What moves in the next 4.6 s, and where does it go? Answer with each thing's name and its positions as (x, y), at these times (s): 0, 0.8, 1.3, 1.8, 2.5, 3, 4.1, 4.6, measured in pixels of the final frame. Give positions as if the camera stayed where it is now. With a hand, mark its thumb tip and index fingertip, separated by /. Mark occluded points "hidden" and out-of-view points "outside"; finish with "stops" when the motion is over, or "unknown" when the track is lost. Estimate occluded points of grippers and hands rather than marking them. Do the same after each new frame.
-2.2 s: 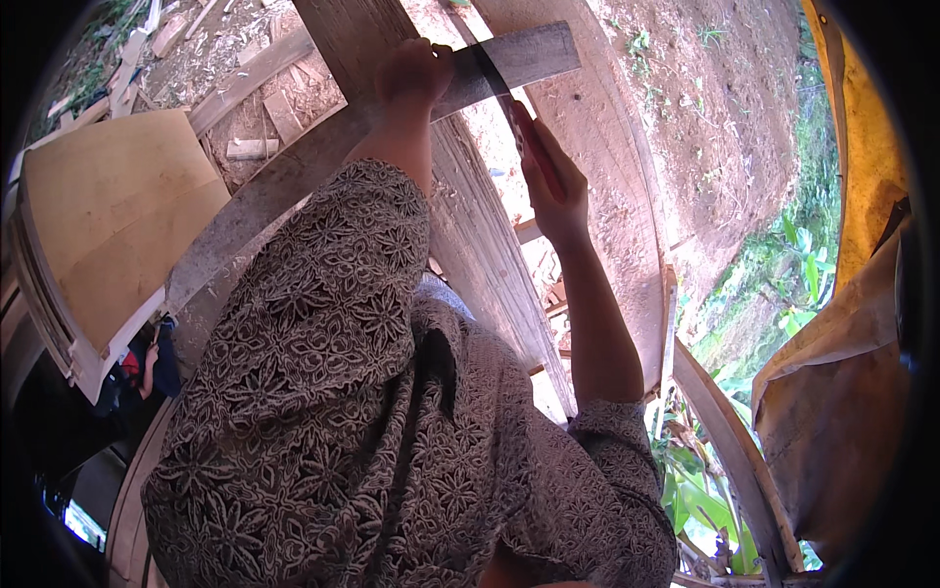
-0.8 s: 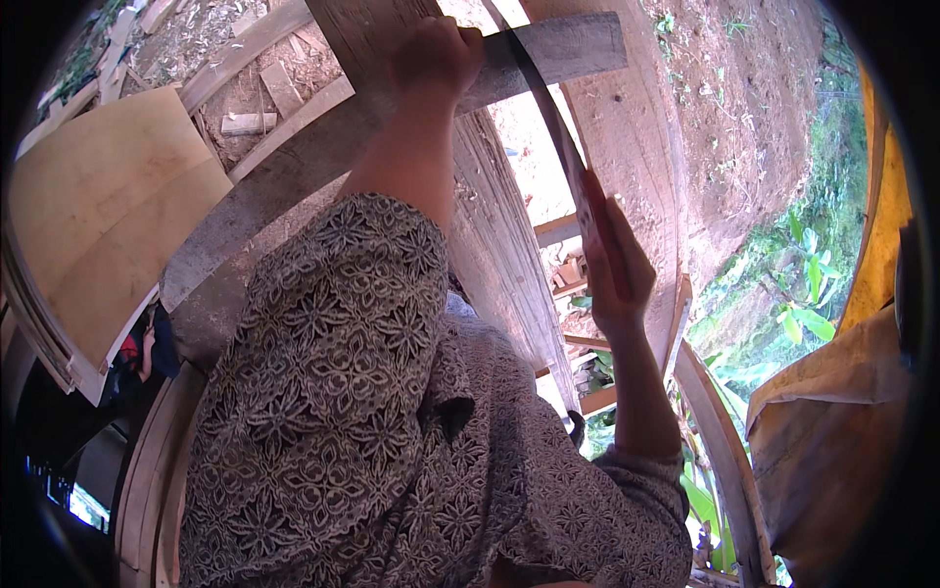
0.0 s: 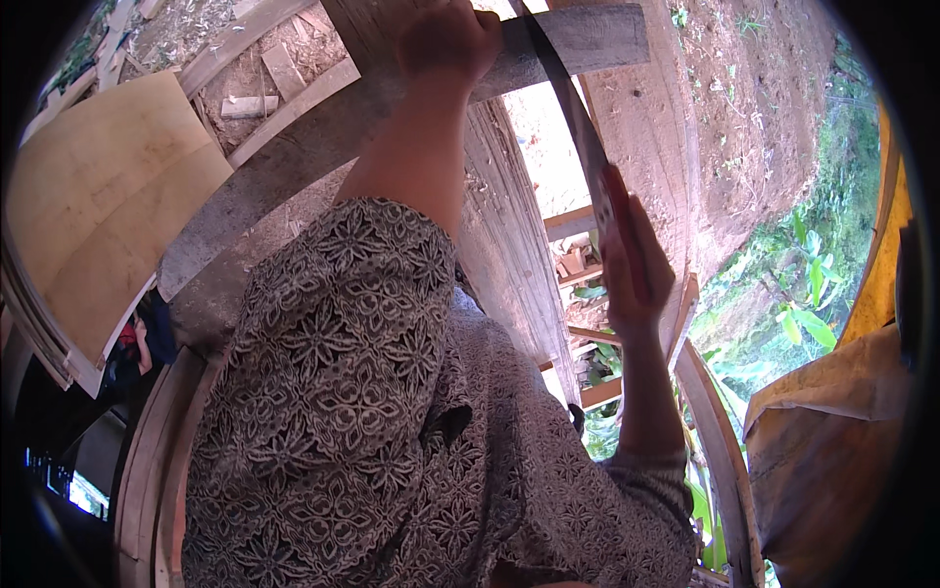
hand saw with red handle: (586, 135) (585, 133) (578, 107) outside (564, 76) (594, 165) (560, 80) (596, 182)
right hand: (616, 240)/(626, 195) (612, 223)/(619, 179) (604, 207)/(615, 161) (552, 41)/(559, 10) (590, 151)/(604, 108) (612, 271)/(627, 225) (592, 170)/(603, 122) (613, 285)/(631, 243)

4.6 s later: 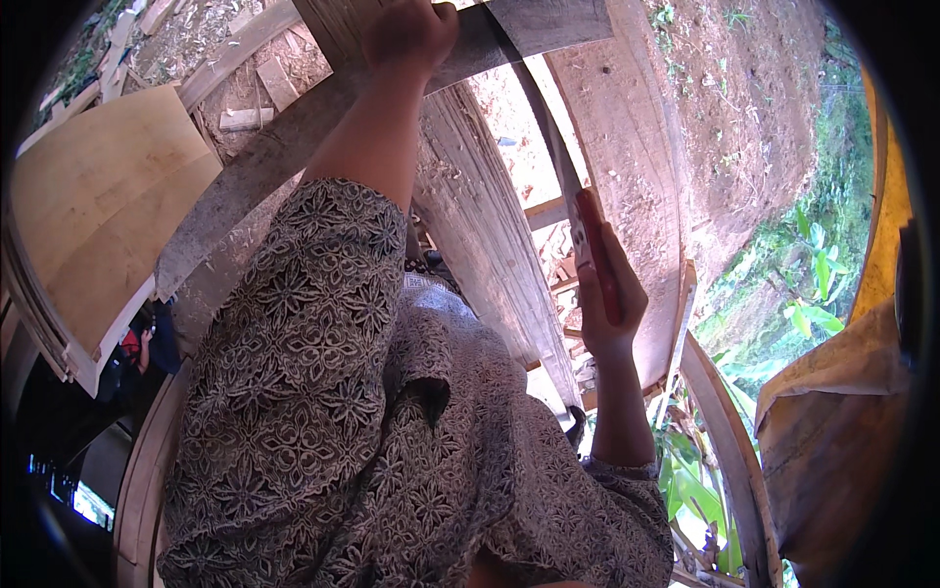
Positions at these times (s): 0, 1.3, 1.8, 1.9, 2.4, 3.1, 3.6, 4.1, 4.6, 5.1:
hand saw with red handle: (560, 159) outside (555, 96) (488, 19) (571, 140) (522, 64) outside (576, 154) outside (524, 78)
left hand: (434, 6)/(418, 16) (448, 16)/(434, 26) (439, 11)/(424, 20) (451, 17)/(437, 26) (443, 9)/(428, 21) (443, 10)/(429, 20) (454, 18)/(440, 30) (440, 2)/(425, 13) (452, 12)/(437, 23) (444, 16)/(428, 25)
right hand: (588, 263)/(602, 217) (508, 35)/outside (607, 167)/(608, 111) (546, 68)/(545, 29) (614, 239)/(622, 191) (571, 145)/(573, 102) (515, 35)/(520, 6) (624, 279)/(635, 215) (523, 52)/(530, 19) (573, 159)/(575, 111)

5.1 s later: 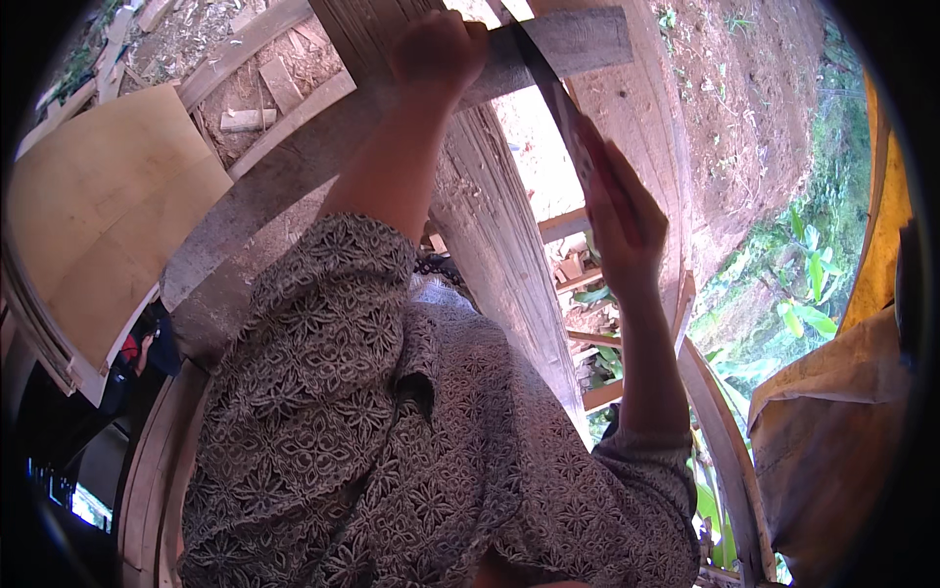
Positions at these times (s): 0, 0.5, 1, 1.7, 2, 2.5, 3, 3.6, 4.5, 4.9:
hand saw with red handle: (558, 100) (591, 159) outside (530, 26) (561, 100) (522, 18) (537, 17) (519, 32) (543, 76) (571, 134)
long narrow grey wooden plank: (335, 135) (332, 126) (344, 131) (342, 134) (333, 125) (345, 130) (424, 92) (368, 127) (333, 138) (335, 139)
left hand: (472, 25)/(453, 31) (461, 11)/(441, 20) (482, 25)/(464, 34) (483, 23)/(463, 30) (465, 16)/(447, 22) (480, 27)/(463, 34) (458, 23)/(443, 14) (370, 150)/(397, 62) (473, 130)/(452, 44) (482, 125)/(454, 46)
right hand: (600, 182)/(604, 136) (616, 256)/(627, 206) (536, 44)/(538, 13) (564, 103)/(569, 65) (587, 180)/(595, 136) (553, 84)/(557, 46) (533, 52)/(536, 11) (508, 54)/(518, 33) (532, 111)/(556, 71) (563, 204)/(588, 163)

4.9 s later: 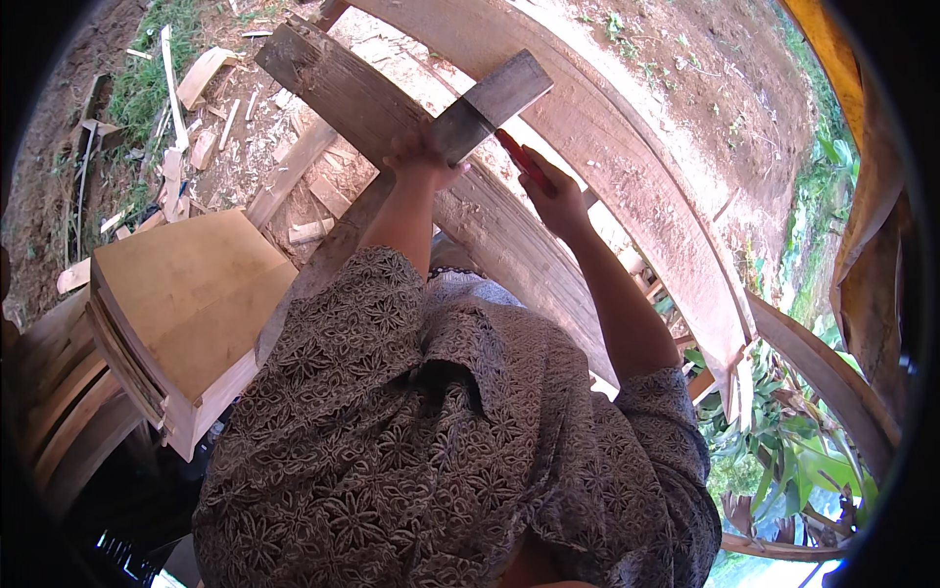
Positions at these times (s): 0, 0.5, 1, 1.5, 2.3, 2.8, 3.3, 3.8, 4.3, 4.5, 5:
hand saw with red handle: (495, 131) (535, 165) (466, 110) (440, 87) (473, 116) (456, 99) (544, 165) (436, 85) (539, 170) (528, 150) (534, 149)
left hand: (465, 167)/(423, 121) (477, 161)/(425, 120) (451, 117)/(428, 119) (451, 117)/(438, 122) (452, 118)/(439, 124) (453, 112)/(440, 117) (451, 113)/(437, 118) (452, 120)/(439, 125) (445, 111)/(433, 118) stops
right hand: (515, 179)/(521, 144) (595, 245)/(586, 195) (508, 130)/(497, 111) (459, 98)/(458, 90) (515, 146)/(505, 129) (488, 123)/(481, 106) (604, 242)/(593, 209) (462, 103)/(456, 90) (606, 249)/(588, 212) (594, 222)/(566, 181) (597, 212)/(586, 168)

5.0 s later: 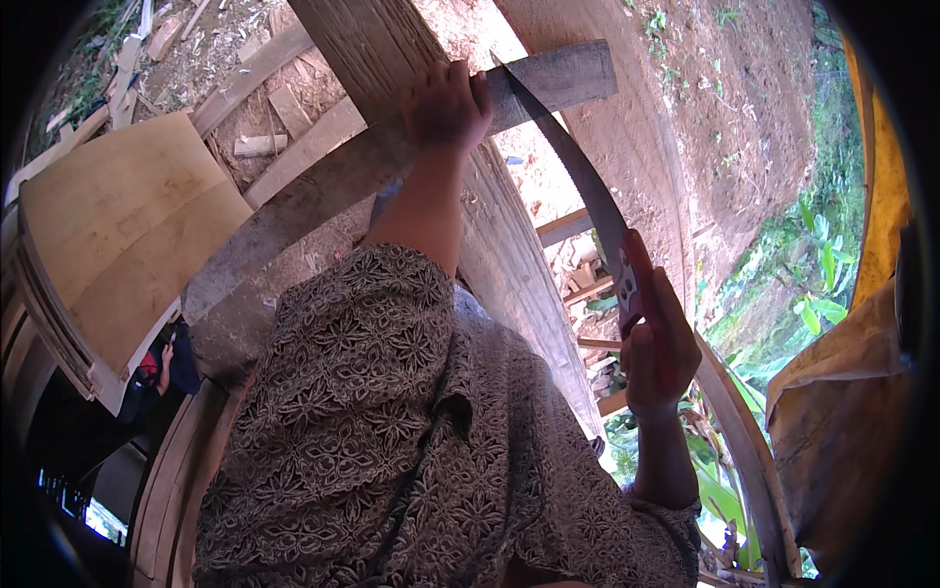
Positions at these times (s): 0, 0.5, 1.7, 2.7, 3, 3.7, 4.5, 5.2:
hand saw with red handle: (601, 206) (602, 217) (603, 167) (572, 172) (564, 164) (589, 264) (518, 90) (490, 40)
long narrow grey wooden plank: (350, 168) (347, 170) (351, 173) (335, 170) (334, 173) (326, 186) (335, 178) (337, 180)
left hand: (478, 75)/(458, 79) (475, 74)/(454, 75) (466, 137)/(428, 72) (466, 139)/(441, 75) (466, 137)/(441, 75) (474, 135)/(444, 78) (476, 137)/(443, 81) (484, 143)/(452, 85)
right hand: (641, 321)/(652, 266) (622, 331)/(648, 265) (622, 271)/(635, 225) (598, 261)/(604, 222) (579, 242)/(585, 198) (607, 353)/(624, 316) (550, 157)/(552, 121) (518, 83)/(522, 57)

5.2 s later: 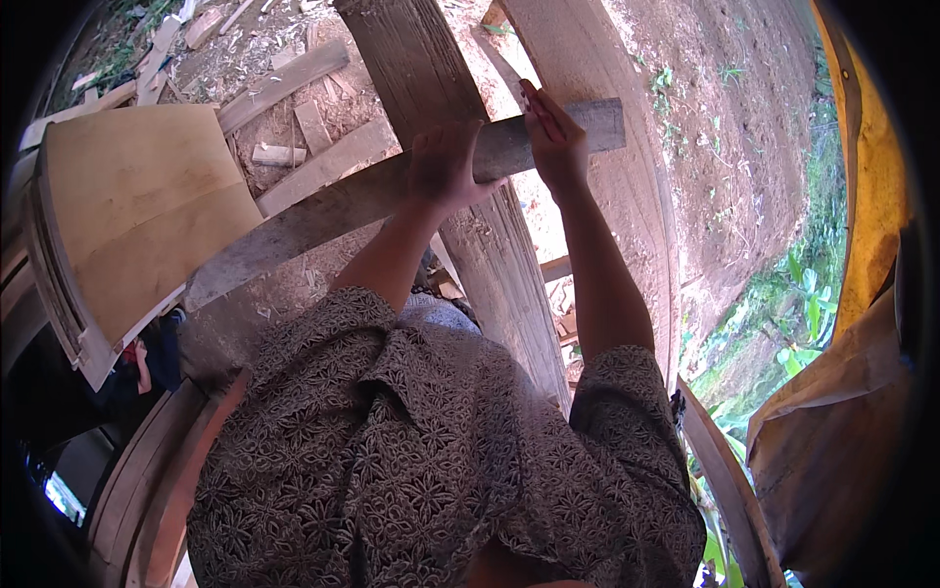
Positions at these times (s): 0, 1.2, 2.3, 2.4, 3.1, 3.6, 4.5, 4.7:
hand saw with red handle: (517, 85) (538, 129) (577, 240) (578, 252) (543, 126) (569, 211) (591, 267) (614, 241)
right hand: (537, 125)/(542, 103) (562, 184)/(566, 152) (588, 312)/(602, 281) (590, 331)/(605, 301) (557, 180)/(561, 145) (586, 276)/(596, 240) (608, 353)/(621, 321) (630, 319)/(640, 291)

